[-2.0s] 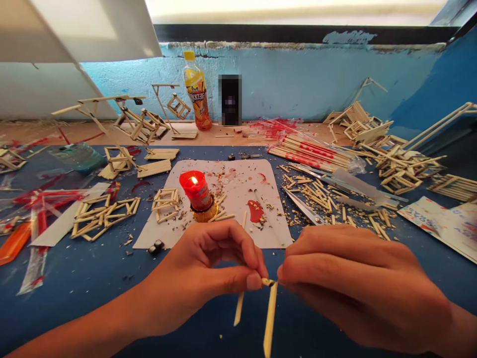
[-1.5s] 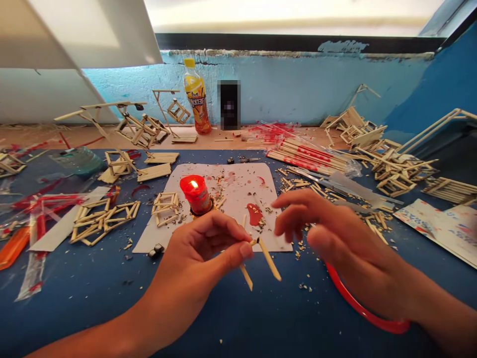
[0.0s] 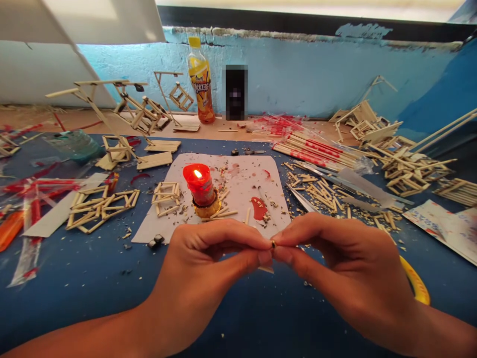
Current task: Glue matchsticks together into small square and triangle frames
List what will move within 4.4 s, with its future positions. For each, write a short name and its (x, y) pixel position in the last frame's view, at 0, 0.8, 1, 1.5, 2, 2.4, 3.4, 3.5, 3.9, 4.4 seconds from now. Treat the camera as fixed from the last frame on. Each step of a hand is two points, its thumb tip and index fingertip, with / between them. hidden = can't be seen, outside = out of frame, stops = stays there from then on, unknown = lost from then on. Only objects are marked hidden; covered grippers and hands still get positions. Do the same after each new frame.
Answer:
three-sided matchstick frame: (268, 253) (263, 251) (258, 259) (264, 265) (264, 274) (265, 276) (204, 289) (205, 288) (226, 295) (219, 313)
short wooden stick: (247, 216) (247, 216) (247, 216) (247, 216) hidden hidden hidden hidden (254, 210) (284, 322)
left hand: (271, 251)/(277, 249) (274, 239)/(264, 233) (277, 246)/(263, 238) (280, 255)/(264, 247) (280, 269)/(267, 259) (279, 270)/(270, 246) (212, 273)/(217, 263) (213, 279)/(218, 271) (239, 292)/(238, 280) (216, 308)/(211, 288)
right hand: (273, 250)/(274, 257) (290, 220)/(277, 224) (280, 251)/(273, 241) (275, 258)/(273, 264) (274, 271)/(267, 276) (280, 252)/(277, 247) (254, 215)/(257, 226) (252, 214)/(257, 225) (260, 215)/(258, 221) outside/(262, 337)

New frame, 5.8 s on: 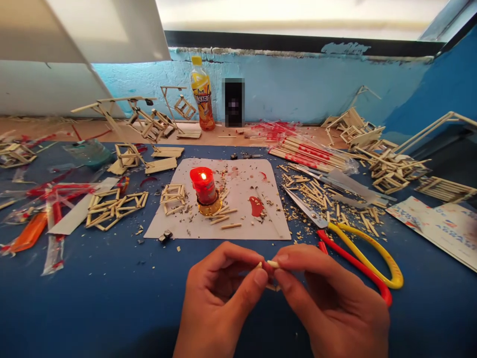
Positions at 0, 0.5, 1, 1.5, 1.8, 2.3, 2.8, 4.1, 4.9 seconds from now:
three-sided matchstick frame: (265, 278) (261, 275) (265, 282) (266, 282) (268, 283) (271, 288) (268, 294) (268, 294) (274, 296)
short wooden stick: (273, 265) (264, 264) (269, 267) (268, 264) (270, 264) (273, 267) (265, 274) (268, 272) (275, 269)
left hand: (275, 267)/(268, 270) (273, 266)/(261, 268) (265, 264)/(257, 262) (265, 260)/(261, 263) (265, 259)/(261, 259) (270, 263)/(264, 261) (274, 271)/(267, 262) (279, 279)/(274, 261) (265, 268)/(267, 261)
right hand: (280, 269)/(281, 268) (271, 270)/(270, 273) (277, 276)/(278, 255) (278, 276)/(280, 265) (280, 273)/(281, 267) (286, 272)/(290, 273) (276, 274)/(280, 279) (280, 276)/(282, 272) (287, 271)/(290, 270)

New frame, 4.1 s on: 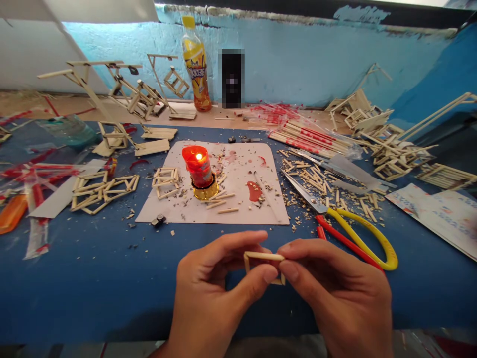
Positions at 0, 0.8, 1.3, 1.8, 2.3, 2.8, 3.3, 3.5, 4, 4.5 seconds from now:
three-sided matchstick frame: (265, 277) (271, 279) (268, 281) (267, 282) (263, 284) (277, 266) (241, 287) (248, 275) (246, 260) (253, 261)
short wooden stick: (265, 256) (273, 252) (271, 253) (270, 254) (270, 258) (281, 241) (259, 239) (265, 222) (304, 263) (302, 260)
left hand: (277, 262)/(272, 245) (261, 252)/(265, 244) (259, 251)/(265, 243) (259, 254)/(264, 244) (256, 250)/(256, 248) (247, 257)/(232, 226) (257, 266)/(271, 278) (231, 254)/(245, 248) (236, 276)/(263, 275) (257, 269)/(269, 271)
right hand: (277, 259)/(280, 256) (284, 255)/(289, 253) (281, 256)/(286, 260) (281, 257)/(286, 260) (276, 267)/(284, 252) (285, 259)/(292, 255) (269, 272)/(263, 256) (270, 253)/(272, 238) (323, 253)/(312, 261) (306, 265)/(287, 254)

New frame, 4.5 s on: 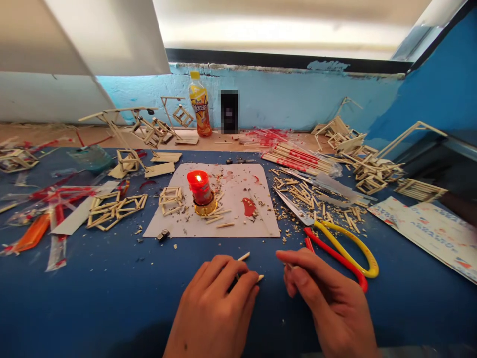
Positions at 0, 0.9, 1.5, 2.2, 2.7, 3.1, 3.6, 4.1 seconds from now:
three-sided matchstick frame: (248, 271) (258, 286) (244, 304) (260, 288) (260, 283) (255, 286) (255, 280) (256, 279)
short wooden stick: (287, 265) (270, 258) (277, 272) (270, 274) (259, 267) (254, 266) (257, 259) (257, 257)
left hand: (252, 277)/(262, 279) (248, 264)/(257, 266) (257, 260)/(252, 268) (261, 287)/(264, 283) (265, 274)/(264, 267) (262, 266)/(260, 269) (247, 255)/(245, 258) (248, 252)/(246, 253)
right hand: (290, 269)/(274, 260) (277, 268)/(276, 266) (284, 273)/(288, 276) (278, 280)/(279, 277) (267, 272)/(263, 273) (263, 276)/(258, 268) (267, 269)/(269, 257) (267, 267)/(268, 257)

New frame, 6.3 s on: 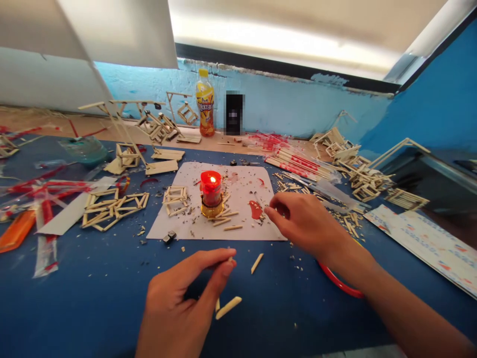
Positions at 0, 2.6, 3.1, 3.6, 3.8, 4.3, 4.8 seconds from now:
thin translucent glue stick: (266, 212) (218, 173) (220, 174) (234, 239) (236, 252) (232, 255) (230, 254)
right hand: (265, 211)/(271, 222) (227, 167)/(230, 173) (227, 168)/(234, 175) (240, 241)/(235, 245) (242, 252)/(237, 263) (235, 257)/(239, 284) (233, 256)/(235, 285)

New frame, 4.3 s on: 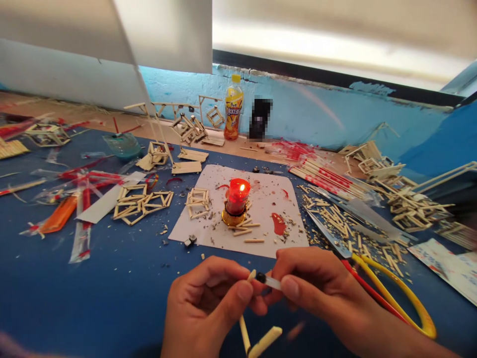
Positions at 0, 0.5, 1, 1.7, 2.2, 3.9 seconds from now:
three-sided matchstick frame: (246, 330) (245, 329) (246, 330) (242, 345) (230, 217) (286, 337)
short wooden stick: (270, 280) (270, 280) (270, 280) (270, 280) (270, 280) (296, 287)
thin translucent glue stick: (272, 282) (269, 281) (269, 277) (297, 272) (280, 182) (299, 217)
left hand: (254, 279)/(249, 282) (257, 281)/(250, 283) (256, 281)/(252, 282) (253, 286)/(251, 294) (235, 197)/(232, 201) (270, 291)/(285, 306)
right hand: (271, 284)/(272, 315) (268, 281)/(267, 315) (271, 277)/(277, 296) (289, 269)/(291, 283) (272, 183)/(272, 182) (305, 290)/(303, 287)

